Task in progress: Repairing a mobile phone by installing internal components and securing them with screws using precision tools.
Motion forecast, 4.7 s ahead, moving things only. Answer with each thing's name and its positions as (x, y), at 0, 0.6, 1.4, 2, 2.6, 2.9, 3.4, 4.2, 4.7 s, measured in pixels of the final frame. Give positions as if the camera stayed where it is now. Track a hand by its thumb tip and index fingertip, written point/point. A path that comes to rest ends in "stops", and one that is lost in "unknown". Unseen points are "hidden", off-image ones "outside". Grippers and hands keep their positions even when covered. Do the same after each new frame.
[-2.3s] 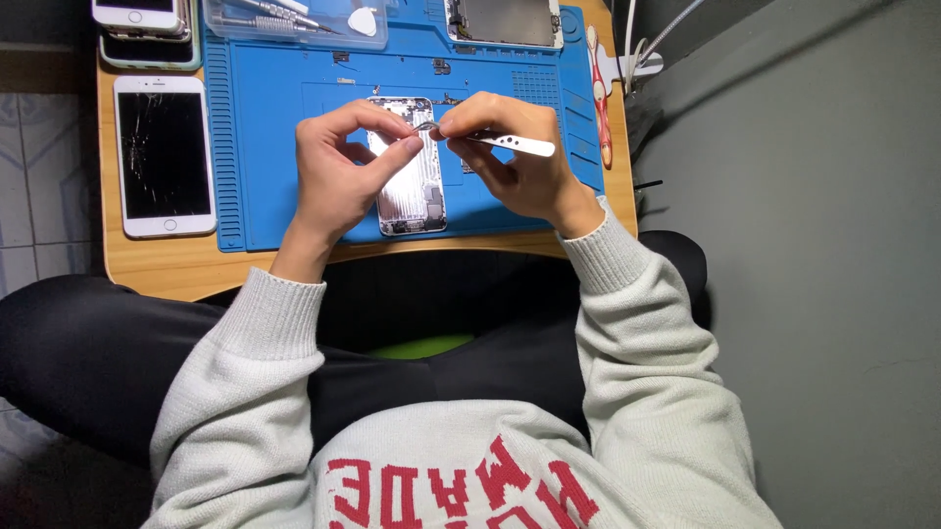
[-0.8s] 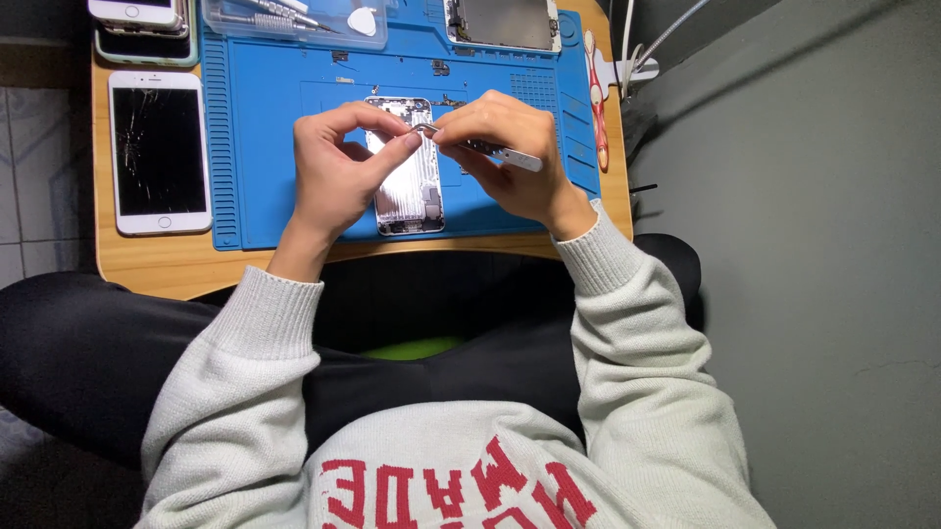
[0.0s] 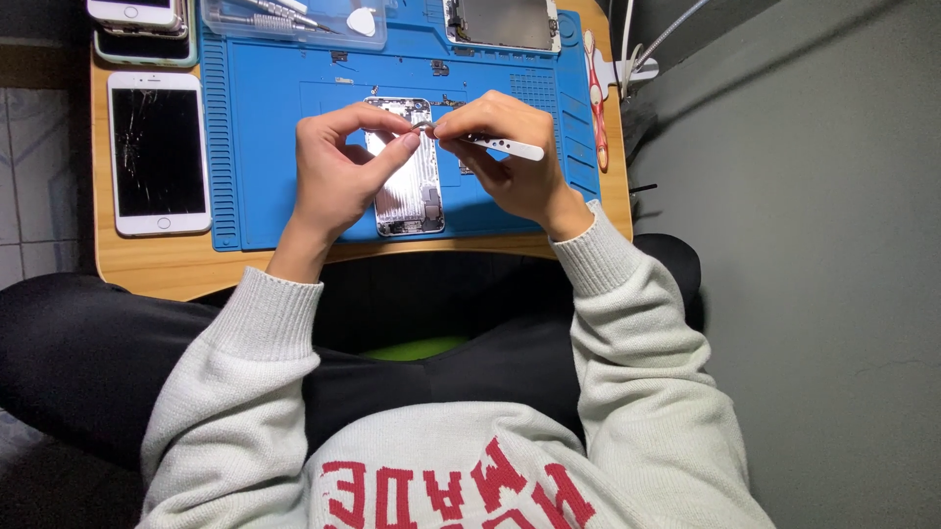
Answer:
metal tweezers: (491, 143) (485, 141) (482, 144) (478, 145) (464, 97) (458, 97) stops
small metal phone bracket: (423, 128) (422, 135) (423, 137) (423, 143) (427, 104) (419, 103) stops
left hand: (415, 139)/(413, 130) (415, 144)/(411, 134) (415, 143)/(414, 138) (414, 148)/(419, 144) (415, 141)/(392, 96) (412, 141)/(397, 102) stops
right hand: (440, 150)/(438, 135) (433, 151)/(437, 137) (433, 152)/(436, 139) (433, 155)/(434, 143) (434, 100)/(430, 94) (430, 102)/(425, 96) stops

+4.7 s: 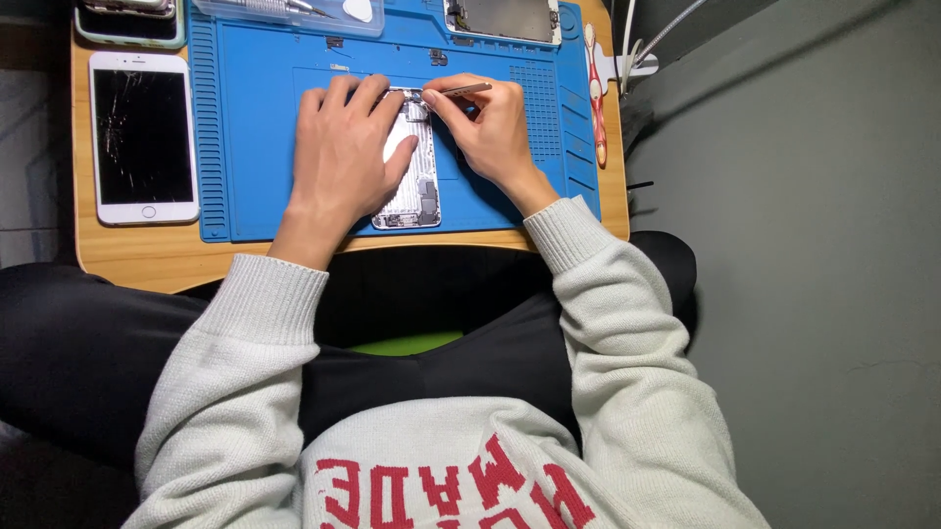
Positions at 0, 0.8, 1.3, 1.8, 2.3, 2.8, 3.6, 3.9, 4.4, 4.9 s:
metal tweezers: (456, 91) (455, 93) (533, 53) (588, 85) hidden hidden (553, 104) stops
blue-handled screwdriver: hidden hidden hidden hidden hidden hidden outside (466, 18) (450, 91) (439, 65)
right hand: (428, 95)/(423, 88) (427, 97)/(424, 88) (510, 46)/(504, 23) (576, 65)/(574, 50) (559, 91)/(559, 62) (526, 80)/(527, 57) outside (445, 33)/(456, 18) (444, 107)/(451, 64) (428, 78)/(451, 36)

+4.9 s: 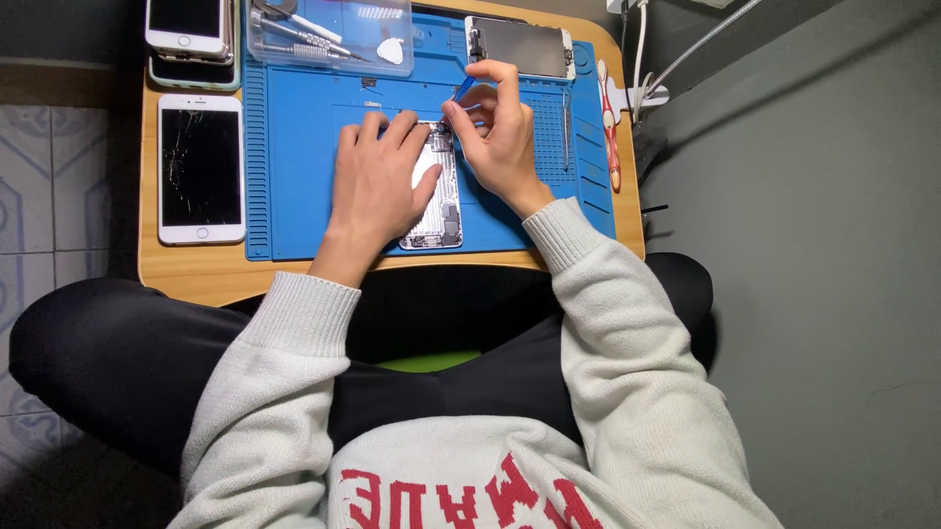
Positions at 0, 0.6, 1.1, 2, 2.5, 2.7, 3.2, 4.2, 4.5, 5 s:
blue-handled screwdriver: (459, 94) (455, 98) (455, 98) (438, 97) stops
right hand: (449, 106)/(470, 68) (446, 106)/(466, 72) (445, 107)/(464, 74) (437, 98)/(430, 81) (434, 97)/(437, 92) (435, 93)/(441, 93) (439, 91)/(437, 84) (434, 95)/(436, 94) stops

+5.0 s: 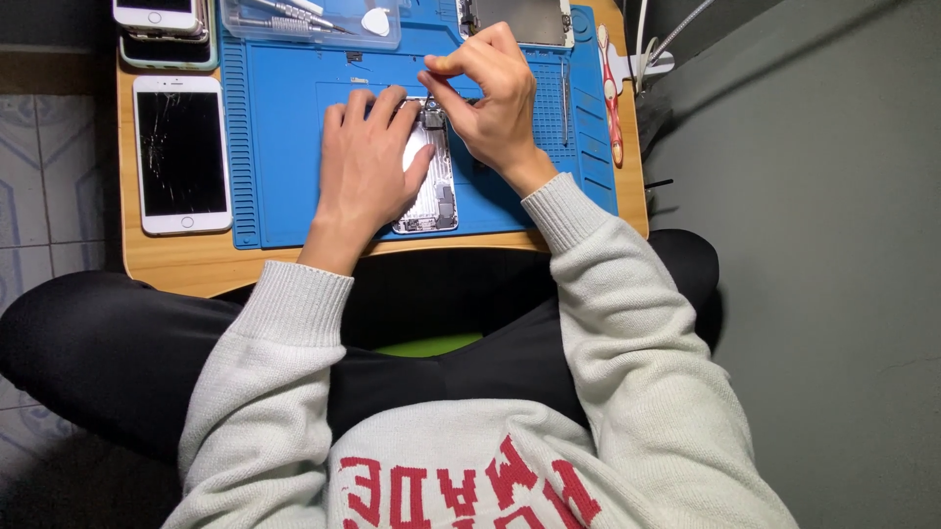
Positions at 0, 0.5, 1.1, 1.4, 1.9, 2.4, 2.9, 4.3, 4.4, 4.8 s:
blue-handled screwdriver: (431, 75) (429, 68) (430, 68) (432, 69) (436, 71) (430, 70) (431, 71) (516, 38) (525, 34) (532, 36)
right hand: (421, 72)/(428, 72) (421, 71)/(423, 60) (424, 66)/(426, 51) (426, 65)/(430, 50) (426, 63)/(432, 53) (419, 68)/(426, 52) (421, 67)/(426, 42) (526, 31)/(530, 21) (519, 35)/(526, 24) (517, 37)/(526, 20)

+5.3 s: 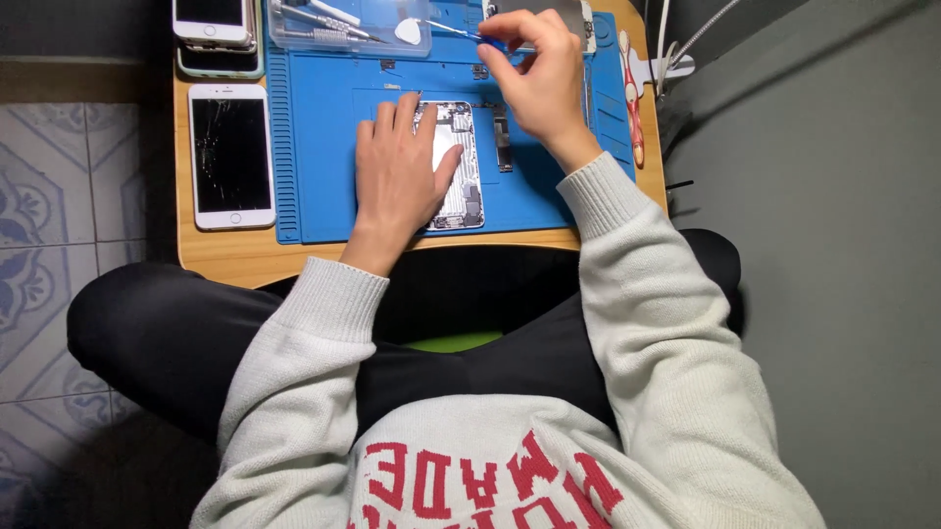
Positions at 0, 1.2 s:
blue-handled screwdriver: (478, 38) outside
left hand: (458, 142)/(427, 105) (416, 138)/(392, 117)
right hand: (479, 44)/(480, 23) (507, 82)/(506, 63)

